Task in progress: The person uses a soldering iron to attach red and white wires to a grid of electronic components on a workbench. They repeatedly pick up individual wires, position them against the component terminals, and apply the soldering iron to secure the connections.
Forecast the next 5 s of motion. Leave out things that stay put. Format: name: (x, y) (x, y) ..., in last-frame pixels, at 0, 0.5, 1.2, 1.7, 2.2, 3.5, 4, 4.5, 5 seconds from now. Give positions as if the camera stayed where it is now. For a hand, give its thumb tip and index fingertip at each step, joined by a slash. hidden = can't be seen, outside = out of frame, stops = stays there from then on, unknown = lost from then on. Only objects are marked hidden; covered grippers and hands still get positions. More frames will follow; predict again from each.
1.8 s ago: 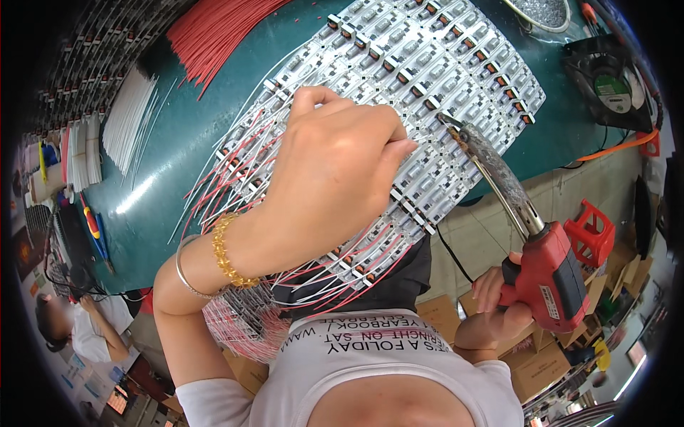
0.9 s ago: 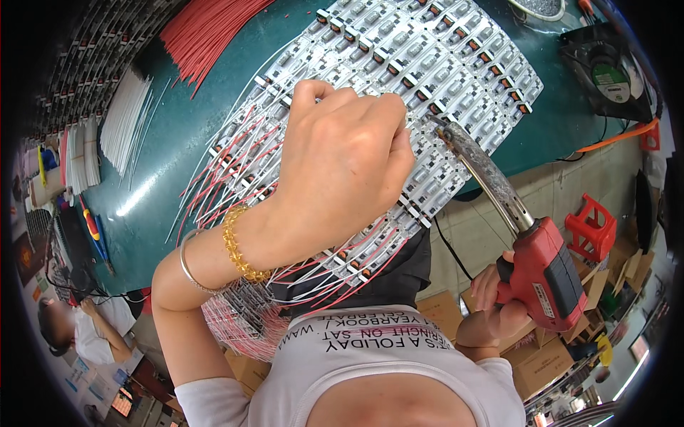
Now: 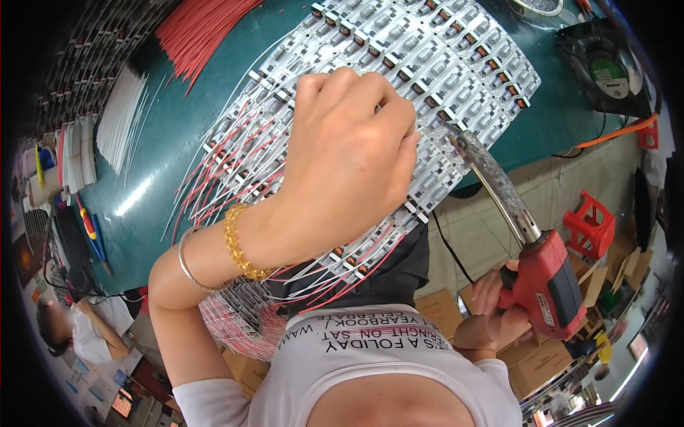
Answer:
red soldering gun: (542, 262) (567, 254) (566, 253) (568, 275) (536, 263) (540, 270) (541, 277) (539, 280) (545, 283)
small bunch of white wires: hidden hidden (131, 112) (391, 158) (419, 149) (424, 150) (424, 172) (421, 172) (422, 167)
left hand: (404, 137)/(397, 137) (197, 72)/(184, 57) (127, 111)/(126, 108) (358, 157)/(350, 154) (403, 156)/(397, 163) (406, 154)/(399, 163) (404, 175)/(399, 178) stops
right hand: (529, 329)/(516, 244) (540, 321)/(537, 233) (536, 315)/(538, 234) (540, 341)/(549, 251) (523, 332)/(505, 256) (523, 333)/(511, 251) (523, 338)/(513, 260) (518, 328)/(512, 273) (526, 341)/(519, 264)

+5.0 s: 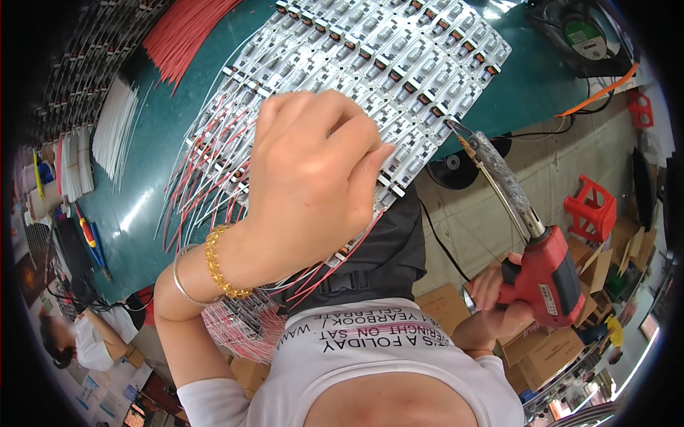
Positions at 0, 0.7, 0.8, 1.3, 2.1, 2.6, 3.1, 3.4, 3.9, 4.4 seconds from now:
red soldering gun: (543, 258) (531, 267) (536, 266) (570, 228) (595, 178) (560, 125) (529, 136) (465, 99) (439, 102) (441, 120)
white circuit board panel: (358, 88) (358, 88) (358, 88) (328, 97) (301, 129) stops
small bunch of white wires: (393, 142) (417, 151) (421, 151) hidden hidden hidden hidden hidden hidden hidden
small bunch of red wires: hidden hidden hidden hidden hidden outside (159, 70) (205, 91) (231, 95) (221, 98)
left hand: (376, 151)/(371, 153) (402, 154)/(392, 156) (402, 154)/(393, 156) (386, 186)/(374, 174) (241, 9)/(238, 7) (208, 10)/(206, 7) (211, 52)/(208, 45) (219, 68)/(212, 70) (240, 79)/(231, 80) (241, 76)/(229, 80)
right hand: (528, 323)/(514, 242) (521, 321)/(510, 260) (521, 321)/(511, 252) (548, 298)/(533, 212) (565, 254)/(592, 175) (507, 168)/(495, 103) (514, 214)/(496, 140) (447, 228)/(437, 121) (439, 208)/(425, 145) (407, 228)/(432, 150)

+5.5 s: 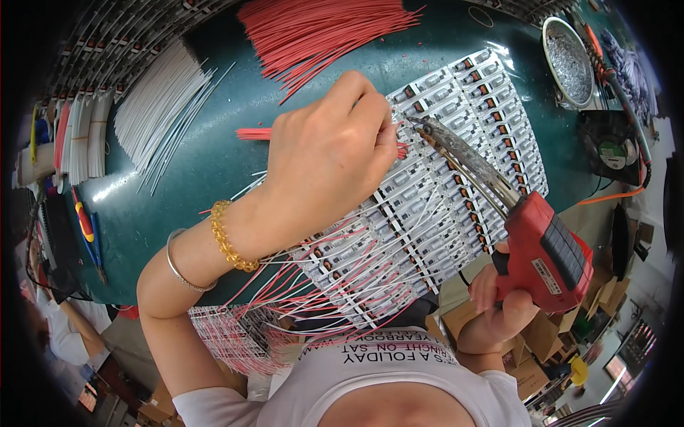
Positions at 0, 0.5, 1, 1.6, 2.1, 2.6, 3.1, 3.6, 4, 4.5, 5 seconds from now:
red soldering gun: (535, 230) (531, 238) (546, 251) (541, 246) (540, 250) (543, 262) (528, 260) (538, 266) (541, 272) (530, 267) (538, 272)
small bunch of red wires: (353, 142) (349, 143) (361, 145) (355, 150) (352, 152) (362, 164) (359, 165) (362, 164) (368, 170) stops
left hand: (379, 131)/(375, 126) (387, 130)/(375, 125) (385, 136)/(383, 128) (387, 139)/(381, 137) (389, 139)/(383, 138) (401, 160)/(393, 155) (402, 155)/(396, 155) (402, 154)/(396, 154) (406, 166)/(399, 164) stops
right hand: (524, 297)/(503, 241) (514, 307)/(500, 247) (525, 320)/(513, 244) (527, 311)/(504, 249) (517, 320)/(507, 251) (524, 325)/(510, 256) (509, 323)/(500, 268) (517, 330)/(509, 259) (523, 331)/(512, 263) (510, 329)/(501, 272) (518, 333)/(510, 265)

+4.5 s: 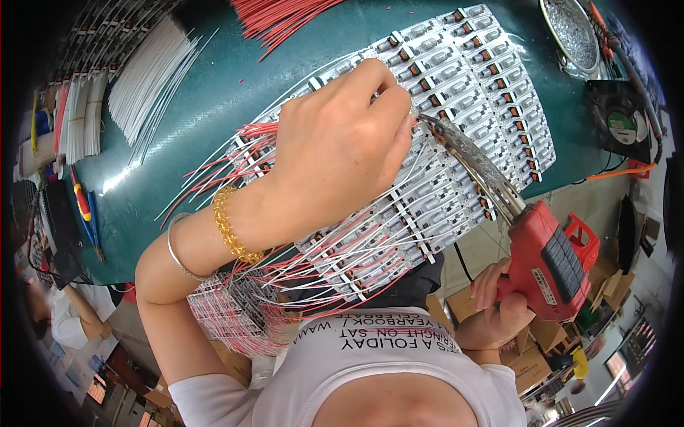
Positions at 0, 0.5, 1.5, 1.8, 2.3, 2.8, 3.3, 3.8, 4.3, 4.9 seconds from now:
red soldering gun: (539, 238) (548, 245) (552, 248) (550, 246) (554, 260) (535, 252) (540, 259) (538, 264) (538, 268) (543, 281)
small bunch of red wires: (353, 126) (352, 126) (373, 114) (385, 122) (397, 131) (414, 129) (417, 128) (427, 143) (426, 141) (437, 163)
left hand: (399, 118)/(391, 119) (397, 117)/(391, 117) (393, 120)/(398, 115) (383, 126)/(393, 115) (399, 133)/(394, 135) (409, 134)/(398, 140) (410, 134)/(397, 140) (415, 148)/(409, 152) (416, 148)/(408, 150) (428, 165)/(420, 168)
right hand: (516, 308)/(506, 245) (525, 313)/(516, 238) (534, 312)/(516, 240) (532, 311)/(516, 236) (537, 326)/(518, 246) (517, 316)/(500, 254) (522, 327)/(512, 247) (524, 329)/(507, 260) (518, 329)/(507, 260) (522, 340)/(513, 267)

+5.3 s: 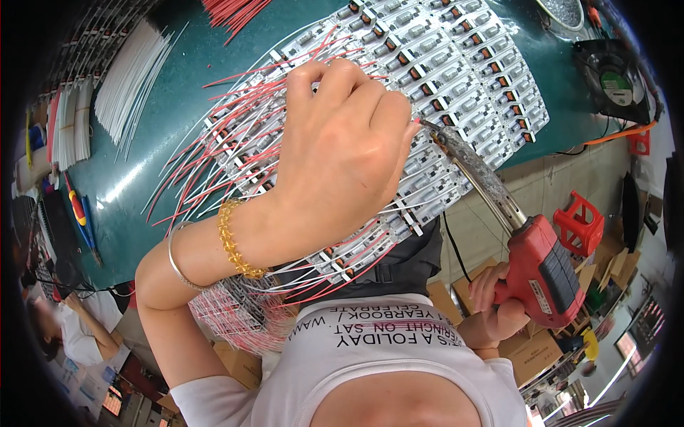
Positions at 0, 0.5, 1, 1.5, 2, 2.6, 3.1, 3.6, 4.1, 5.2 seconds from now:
red soldering gun: (533, 250) (545, 257) (533, 258) (538, 263) (538, 270) (544, 270) (530, 268) (548, 268) (556, 245) (541, 278)
small bunch of red wires: (414, 124) (414, 124) (424, 138) (423, 138) (433, 157) (433, 154) (429, 153) (430, 154) (354, 110) (354, 110)
left hand: (405, 128)/(395, 130) (402, 125)/(395, 128) (405, 141)/(401, 143) (405, 141)/(401, 146) (413, 158)/(411, 159) (416, 156)/(415, 158) (409, 153)/(409, 156) (412, 155)/(412, 158) outside (405, 175)/(405, 176)
right hand: (519, 319)/(502, 249) (526, 326)/(514, 245) (519, 324)/(504, 256) (521, 328)/(513, 248) (527, 333)/(509, 260) (527, 329)/(515, 255) (515, 325)/(502, 262) (529, 331)/(516, 247) (542, 304)/(523, 235) (528, 341)/(510, 265)

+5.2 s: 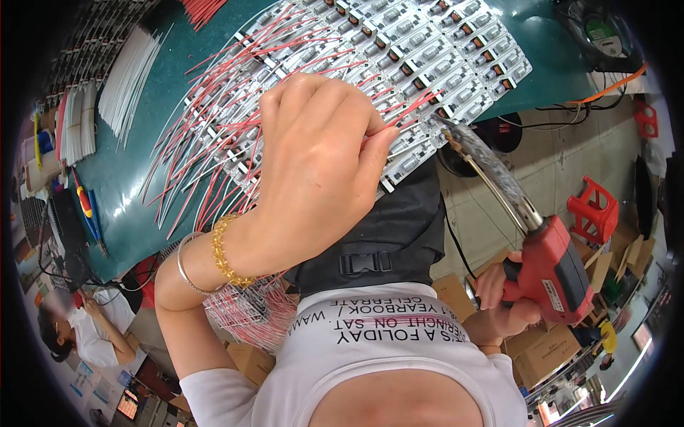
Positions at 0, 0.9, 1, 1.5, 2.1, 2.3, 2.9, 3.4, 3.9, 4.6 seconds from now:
red soldering gun: (548, 250) (562, 256) (563, 258) (547, 254) (546, 261) (551, 260) (537, 260) (544, 263) (573, 247) (562, 52)
small bunch of red wires: (398, 117) (414, 132) (418, 140) (391, 151) (392, 151) (394, 142) (399, 174) (400, 174) (414, 175) outside
left hand: (376, 134)/(372, 133) (381, 143)/(378, 146) (383, 148)/(380, 150) (380, 158)/(372, 164) (379, 159)/(369, 164) (379, 157)/(370, 158) (384, 181)/(378, 182) (383, 180)/(377, 180) (396, 186)/(397, 171) outside
right hand: (536, 324)/(513, 238) (542, 323)/(527, 242) (543, 324)/(527, 243) (532, 321)/(514, 251) (527, 331)/(517, 254) (533, 325)/(519, 247) (527, 322)/(509, 263) (529, 323)/(518, 249) (552, 319)/(531, 226) (572, 111)/(538, 76)

